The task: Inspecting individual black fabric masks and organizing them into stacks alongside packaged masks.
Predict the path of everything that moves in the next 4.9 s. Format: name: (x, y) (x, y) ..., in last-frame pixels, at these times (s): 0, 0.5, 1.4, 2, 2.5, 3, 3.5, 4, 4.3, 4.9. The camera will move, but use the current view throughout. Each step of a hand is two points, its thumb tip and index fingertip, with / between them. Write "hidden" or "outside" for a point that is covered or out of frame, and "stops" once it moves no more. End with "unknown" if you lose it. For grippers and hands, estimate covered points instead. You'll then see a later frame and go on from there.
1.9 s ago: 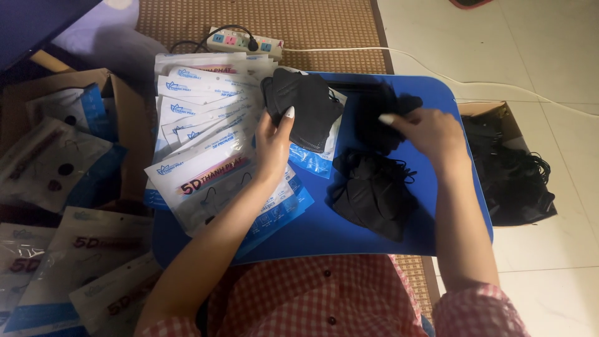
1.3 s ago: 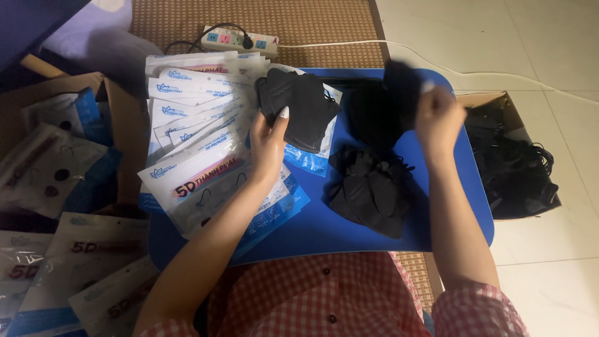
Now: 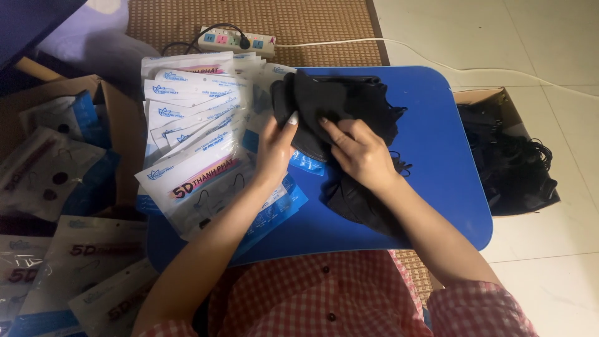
stack of black masks: (298, 116) (299, 109) (298, 106) (299, 108) (305, 105) (328, 130) (338, 132) (339, 137) (332, 131) (329, 120)
black fabric mask: (376, 108) (376, 108) (376, 108) (384, 83) (315, 100) hidden hidden hidden hidden hidden
left hand: (298, 116)/(299, 104) (293, 105)/(293, 99) (283, 107)/(280, 98) (288, 108)/(287, 98) (307, 118)/(302, 104) (333, 153)/(326, 116) (337, 154)/(339, 123) (334, 153)/(337, 130) (317, 134)/(316, 124) (309, 118)/(309, 107)
right hand: (331, 142)/(325, 122) (342, 127)/(340, 106) (358, 137)/(355, 108) (395, 101)/(397, 77) (315, 150)/(309, 126) (333, 137)/(341, 97) (326, 149)/(338, 114) (325, 151)/(334, 115) (343, 131)/(350, 110) (341, 127)/(342, 120)

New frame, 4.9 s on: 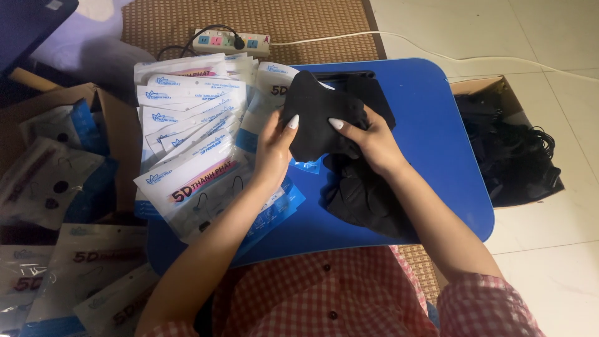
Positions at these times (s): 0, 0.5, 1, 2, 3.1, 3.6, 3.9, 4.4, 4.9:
stack of black masks: (321, 117) (331, 122) (331, 133) (315, 116) (325, 98) (295, 99) (304, 105) (310, 105) (311, 103)
left hand: (300, 116)/(301, 105) (301, 128)/(290, 90) (303, 134)/(308, 114) (288, 137)/(289, 103) (309, 123)/(305, 112) (283, 120)/(283, 108) (296, 122)/(293, 116) (300, 118)/(305, 106) (296, 120)/(302, 108)
right hand: (334, 124)/(335, 116) (350, 130)/(344, 115) (337, 136)/(332, 119) (338, 138)/(341, 126) (339, 119)/(337, 125) (349, 106)/(359, 96) (320, 142)/(317, 119) (312, 152)/(324, 103) (340, 128)/(342, 92)

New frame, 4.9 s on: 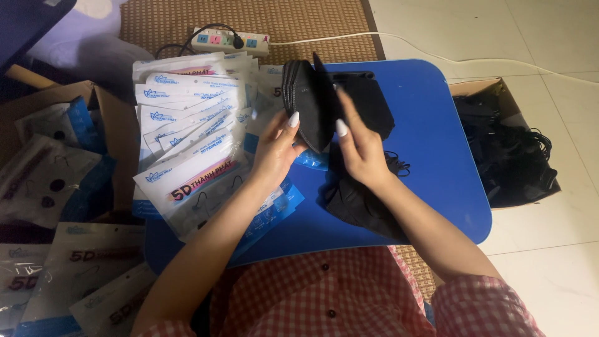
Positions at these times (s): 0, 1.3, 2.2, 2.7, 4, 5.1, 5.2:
left hand: (297, 120)/(303, 108) (290, 118)/(300, 110) (288, 118)/(300, 109) (287, 119)/(300, 110) (285, 115)/(297, 102) stops
right hand: (341, 128)/(343, 92) (350, 129)/(344, 95) (349, 126)/(358, 85) (319, 151)/(344, 94) (328, 142)/(348, 92) (344, 130)/(345, 93) (334, 139)/(340, 97)

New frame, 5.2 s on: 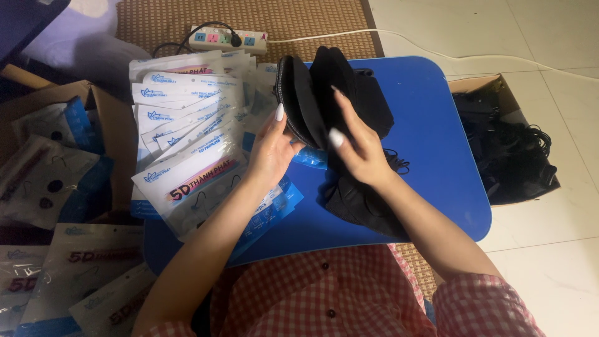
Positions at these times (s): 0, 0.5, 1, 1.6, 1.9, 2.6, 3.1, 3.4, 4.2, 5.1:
stack of black masks: (315, 98) (316, 97) (315, 97) (314, 99) (313, 98) (314, 97) (314, 97) (313, 98) (313, 101) (326, 88)
left hand: (282, 113)/(294, 95) (282, 113)/(293, 96) (283, 113)/(294, 96) (283, 115)/(294, 97) (283, 113)/(294, 96) (282, 114)/(292, 95) (284, 115)/(293, 97) (282, 114)/(293, 97) (276, 111)/(294, 96) (299, 114)/(300, 97)
right hand: (333, 137)/(339, 94) (344, 126)/(354, 84) (344, 126)/(353, 87) (342, 128)/(349, 88) (334, 134)/(349, 90) (343, 126)/(350, 86) (341, 125)/(350, 83) (341, 129)/(344, 91) (326, 142)/(340, 93) (348, 118)/(343, 104)

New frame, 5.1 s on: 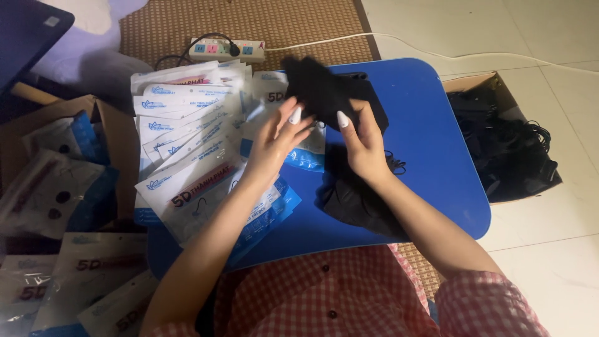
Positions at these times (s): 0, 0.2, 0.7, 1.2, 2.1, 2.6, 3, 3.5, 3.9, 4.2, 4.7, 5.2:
stack of black masks: (320, 91) (307, 107) (337, 88) (340, 87) (343, 85) (342, 86) (303, 130) (313, 131) (319, 131) (314, 128) (320, 132) (326, 134)
white and blue mask pouch: (200, 192) (200, 192) (200, 192) (214, 195) (228, 84) (229, 112) (227, 116) (237, 101) (247, 92) (235, 90) (243, 80) (283, 85)
left hand: (294, 117)/(295, 100) (302, 120)/(297, 106) (222, 158)/(213, 139) (205, 180)/(188, 160) (245, 117)/(233, 106) (274, 151)/(264, 134) (275, 144)/(273, 135) (281, 122)/(281, 109) (295, 127)/(294, 112) (283, 119)/(281, 106) (299, 124)/(298, 111) (311, 136)/(315, 124)
right hand: (342, 120)/(337, 106) (337, 120)/(330, 123) (345, 108)/(345, 95) (352, 106)/(345, 95) (350, 104)/(344, 94) (356, 102)/(351, 95) (326, 140)/(311, 121) (331, 137)/(320, 118) (330, 135)/(320, 117) (331, 135)/(322, 118) (329, 127)/(321, 108) (321, 145)/(313, 111)

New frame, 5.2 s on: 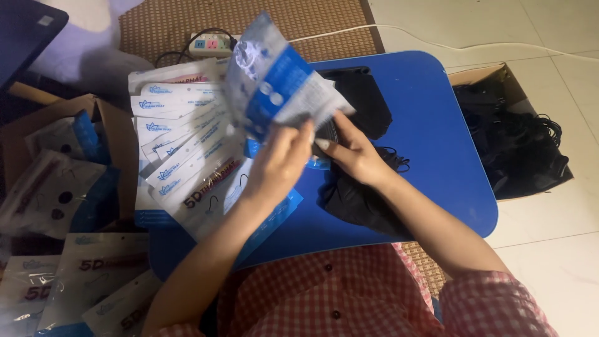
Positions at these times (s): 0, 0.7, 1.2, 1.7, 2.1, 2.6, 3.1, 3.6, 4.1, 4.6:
white and blue mask pouch: (279, 84) (296, 94) (198, 85) (206, 129) stops
black fabric mask: (367, 101) (367, 101) (367, 101) (367, 101) (352, 103) (358, 77) (326, 88) (262, 116) (269, 116) (272, 118)
left hand: (308, 136)/(311, 124) (268, 116)/(290, 101) (208, 103)/(191, 91) (235, 109)/(224, 74) (281, 119)/(288, 108) (274, 115)/(284, 108) (270, 112)/(279, 105) (264, 111)/(265, 109) (276, 115)/(275, 109) (277, 113)/(279, 108)
right hand: (319, 145)/(311, 111) (339, 133)/(327, 138) (378, 93)/(378, 72) (355, 116)/(371, 91) (367, 106)/(368, 98) (400, 75)/(383, 80) (359, 100)/(356, 88) (332, 122)/(337, 89) (336, 131)/(352, 98) (368, 89)/(361, 90)

